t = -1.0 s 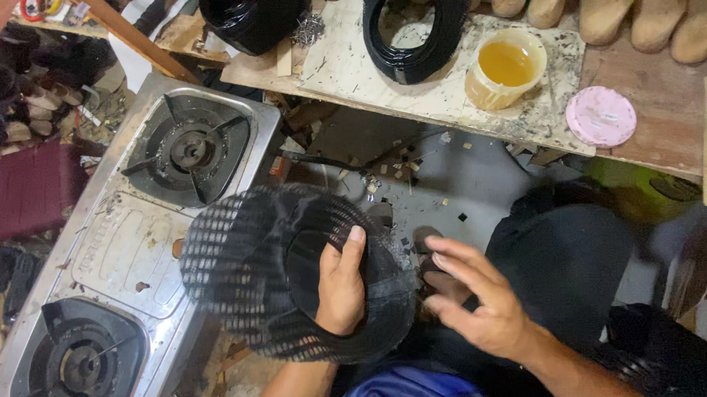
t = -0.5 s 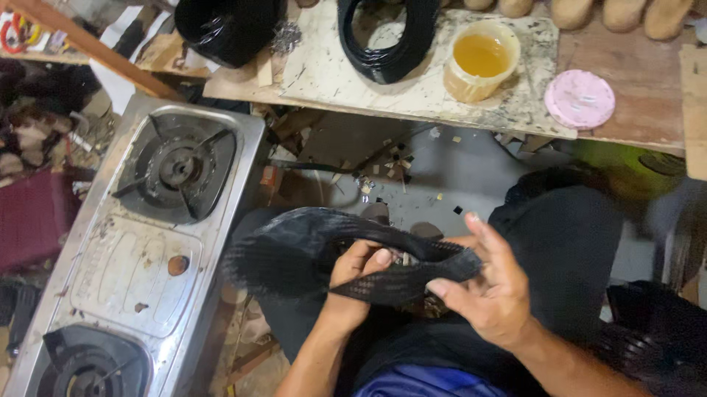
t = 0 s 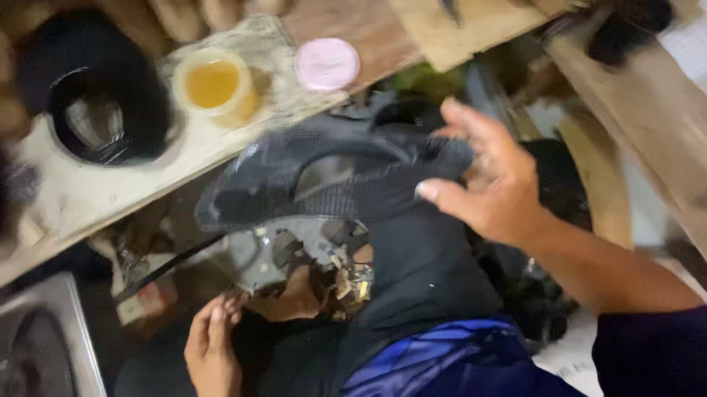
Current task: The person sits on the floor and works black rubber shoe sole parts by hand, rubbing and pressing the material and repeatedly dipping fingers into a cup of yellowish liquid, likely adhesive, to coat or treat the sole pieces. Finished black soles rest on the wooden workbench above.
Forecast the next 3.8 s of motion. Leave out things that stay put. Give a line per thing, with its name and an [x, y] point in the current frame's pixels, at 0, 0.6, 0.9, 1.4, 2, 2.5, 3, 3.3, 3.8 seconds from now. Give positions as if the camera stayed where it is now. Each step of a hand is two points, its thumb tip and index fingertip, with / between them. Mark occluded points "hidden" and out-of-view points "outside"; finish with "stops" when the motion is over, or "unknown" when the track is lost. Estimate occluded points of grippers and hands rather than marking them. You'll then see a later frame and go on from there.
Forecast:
black mesh shoe upper: [331, 176] [518, 185] [513, 208] [538, 281] [528, 327] [522, 316] hidden hidden hidden
left hand: [218, 308]/[225, 297] [213, 293]/[222, 283] [219, 289]/[227, 281] [231, 293]/[236, 288] [245, 292]/[250, 289] [248, 305]/[245, 299] [306, 301]/[310, 280] [365, 261]/[362, 240] [333, 251]/[357, 266]
right hand: [432, 192]/[456, 113] [555, 206]/[588, 165] [545, 214]/[575, 176] [586, 290]/[615, 259] [499, 345]/[565, 341] [519, 324]/[535, 302] [495, 178]/[455, 150] [383, 186]/[331, 181] [350, 227]/[323, 214]

